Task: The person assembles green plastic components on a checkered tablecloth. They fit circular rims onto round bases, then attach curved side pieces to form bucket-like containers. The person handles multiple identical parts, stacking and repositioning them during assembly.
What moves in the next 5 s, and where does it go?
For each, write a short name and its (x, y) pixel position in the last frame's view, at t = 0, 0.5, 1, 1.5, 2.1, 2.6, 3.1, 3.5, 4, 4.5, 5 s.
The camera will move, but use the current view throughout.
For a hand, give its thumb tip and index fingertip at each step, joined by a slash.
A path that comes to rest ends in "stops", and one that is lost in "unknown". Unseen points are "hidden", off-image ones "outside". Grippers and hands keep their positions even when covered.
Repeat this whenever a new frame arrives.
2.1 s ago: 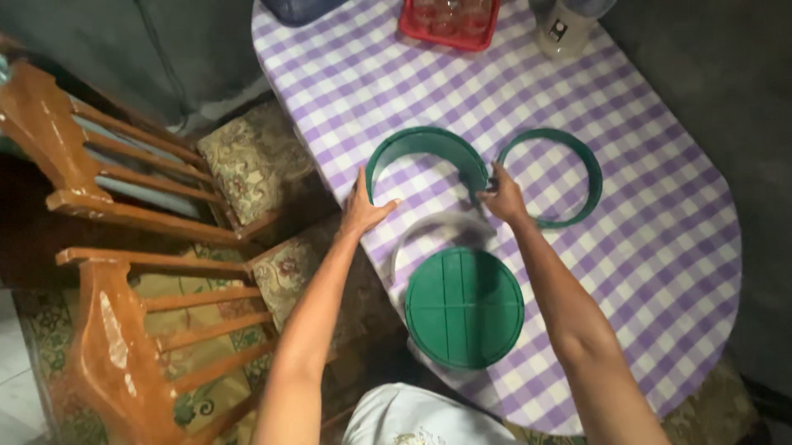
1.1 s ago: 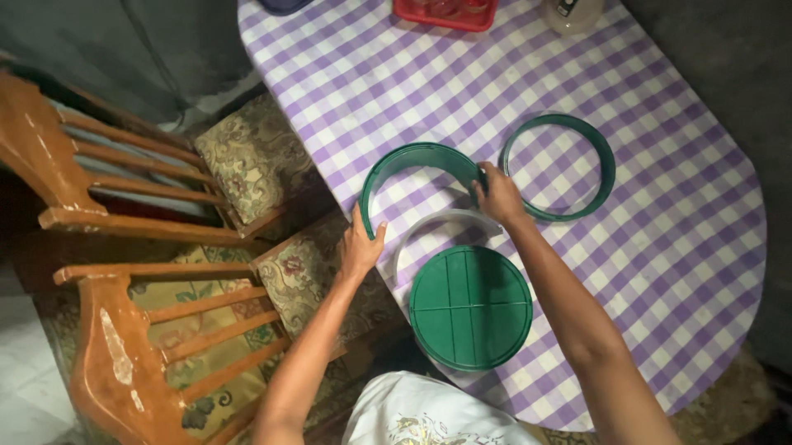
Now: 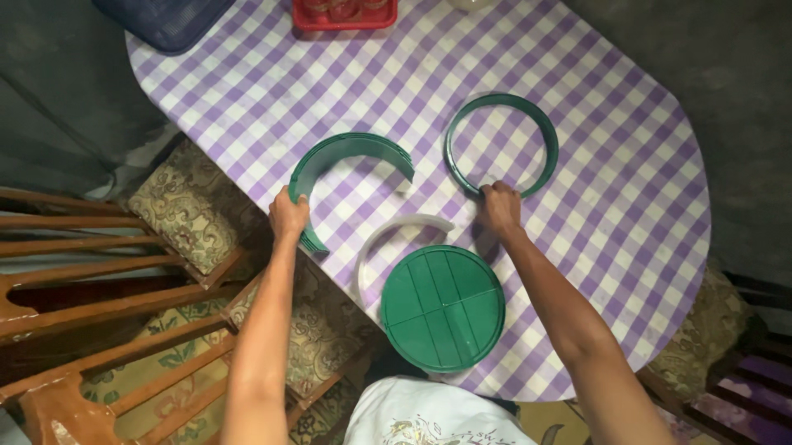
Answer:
stack of green curved side pieces: (343, 145) (326, 139) (339, 127) (348, 118) (357, 112) stops
translucent curved plastic pieces: (394, 226) (384, 225) (371, 191) (380, 182) (384, 167) stops
green round base: (442, 308) (442, 308) (442, 308) (442, 308) (442, 308) (436, 301) (410, 258) (408, 251) (405, 253) (444, 280) (540, 311)
stack of green round bases: (442, 310) (442, 310) (442, 310) (442, 310) (442, 310) (436, 303) (410, 261) stops
left hand: (304, 196)/(295, 189) (290, 187)/(282, 180) (301, 168)/(295, 163) (305, 177)/(299, 155) (316, 180)/(289, 160) (396, 299)/(379, 279) (370, 249)/(357, 228) (367, 245)/(351, 224) (361, 242)/(347, 224) (363, 250)/(362, 237) (447, 268)/(441, 263)
right hand: (479, 201)/(479, 187) (418, 220)/(414, 211) (418, 196)/(418, 186) (429, 197)/(433, 190) (435, 198)/(444, 175) (478, 284)/(489, 273) (453, 250)/(465, 239) (454, 237)/(466, 225) (460, 242)/(466, 237) (508, 271)/(513, 263) (588, 287)/(591, 253)

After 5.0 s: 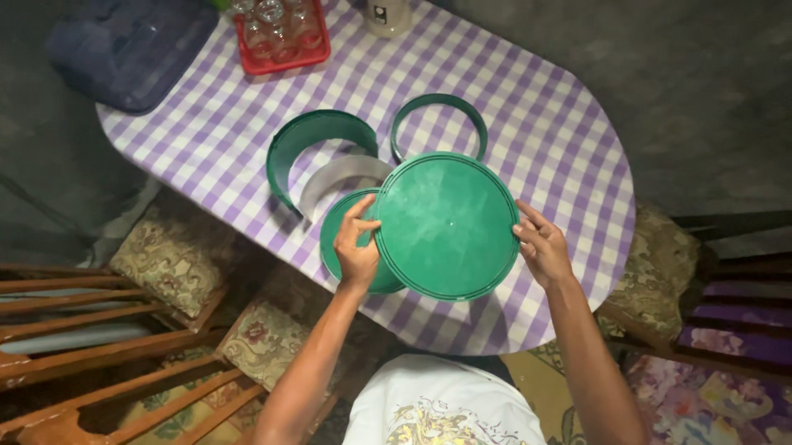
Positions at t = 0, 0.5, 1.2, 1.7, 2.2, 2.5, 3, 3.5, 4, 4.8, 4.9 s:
green round base: (447, 226) (490, 206) (521, 184) (512, 236) (497, 249) (493, 246) (485, 240) stops
left hand: (384, 226)/(376, 221) (421, 232)/(416, 210) (432, 204)/(439, 190) (459, 256)/(445, 227) (446, 258)/(441, 242) (445, 260)/(440, 242) (592, 313)/(602, 310) (631, 322)/(637, 329) (575, 273)/(582, 275) (409, 171)/(406, 168) (337, 156)/(331, 164)
right hand: (516, 227)/(516, 201) (548, 229)/(549, 208) (553, 228)/(554, 212) (554, 254)/(557, 244) (540, 261)/(547, 257) (534, 261)/(542, 258) (511, 229)/(517, 218) (413, 160)/(414, 153) (373, 142)/(383, 136) (372, 133)/(377, 131) (374, 132)/(379, 132)

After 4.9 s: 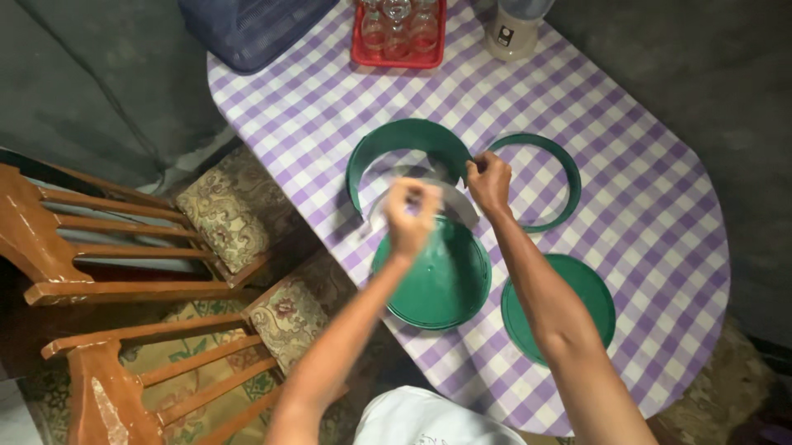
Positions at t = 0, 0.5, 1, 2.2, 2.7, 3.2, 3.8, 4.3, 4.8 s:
green curved side piece: (410, 130) (443, 126) (520, 154) (615, 250) (602, 269) (572, 268) (564, 261) (565, 257) (569, 263)
left hand: (434, 188)/(425, 193) (373, 190)/(359, 167) (426, 207)/(427, 160) (527, 264)/(515, 240) (522, 277)/(520, 265) (494, 270)/(491, 269) (489, 268)/(487, 269) (487, 272)/(486, 269) (494, 274)/(495, 270)
right hand: (469, 162)/(475, 164) (512, 177)/(516, 180) (575, 237)/(587, 228) (673, 292)/(648, 276) (643, 315)/(629, 298) (611, 309)/(603, 295) (607, 295)/(596, 287) (604, 289)/(598, 278) (603, 289)/(594, 288)

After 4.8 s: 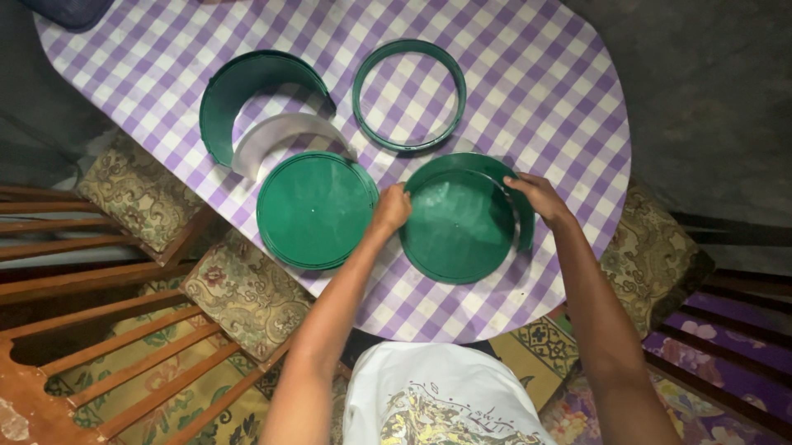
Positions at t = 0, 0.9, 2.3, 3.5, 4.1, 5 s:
right hand: (507, 180)/(505, 182) (501, 177)/(502, 173) (451, 170)/(446, 164) (453, 169)/(447, 162) (485, 172)/(483, 145) (511, 182)/(511, 184)

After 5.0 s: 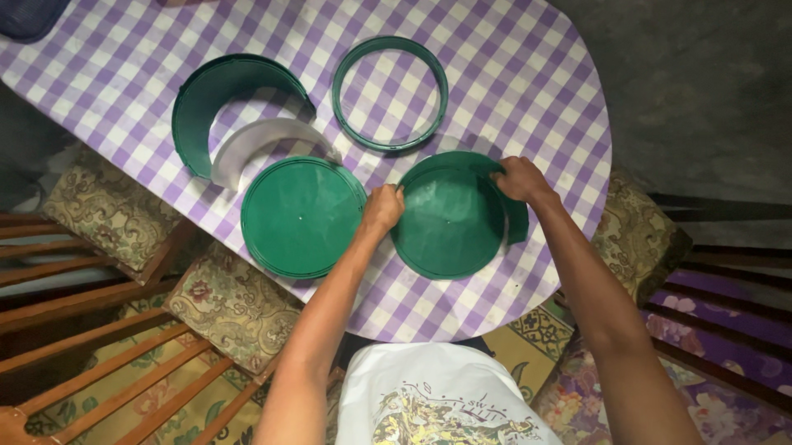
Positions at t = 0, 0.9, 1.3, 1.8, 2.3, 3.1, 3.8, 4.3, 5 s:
left hand: (402, 188)/(397, 195) (400, 191)/(396, 196) (399, 187)/(394, 193) (470, 242)/(463, 218) (481, 265)/(486, 246) (482, 264)/(488, 247) (432, 205)/(426, 193) (398, 191)/(398, 179) (398, 189)/(398, 179)
right hand: (496, 175)/(496, 177) (492, 181)/(492, 179) (491, 193)/(504, 173) (510, 216)/(514, 224) (507, 211)/(512, 215) (508, 204)/(511, 205) (492, 202)/(513, 190) (425, 169)/(426, 163) (432, 174)/(427, 162)

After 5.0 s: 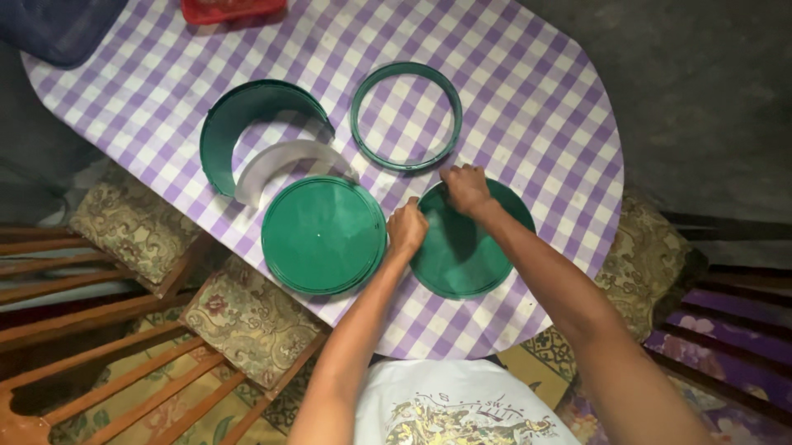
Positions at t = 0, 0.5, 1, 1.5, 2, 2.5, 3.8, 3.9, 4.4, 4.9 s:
green curved side piece: (490, 187) (472, 184) (486, 186) (490, 186) (492, 189) (479, 178) (495, 185) (494, 186) (494, 190) (487, 194)
left hand: (416, 208)/(416, 198) (417, 208)/(417, 198) (418, 204)/(414, 198) (419, 189)/(416, 197) (423, 191)/(419, 202) (420, 189)/(416, 198) (430, 179)/(430, 178) (429, 180)/(429, 180) (411, 188)/(408, 184) (414, 224)/(406, 209)
right hand: (449, 193)/(445, 181) (474, 189)/(470, 175) (486, 168)/(490, 136) (521, 205)/(523, 205) (524, 195)/(523, 202) (473, 168)/(481, 169) (522, 186)/(517, 199) (522, 187)/(517, 200) (530, 194)/(531, 185) (521, 181)/(530, 170)

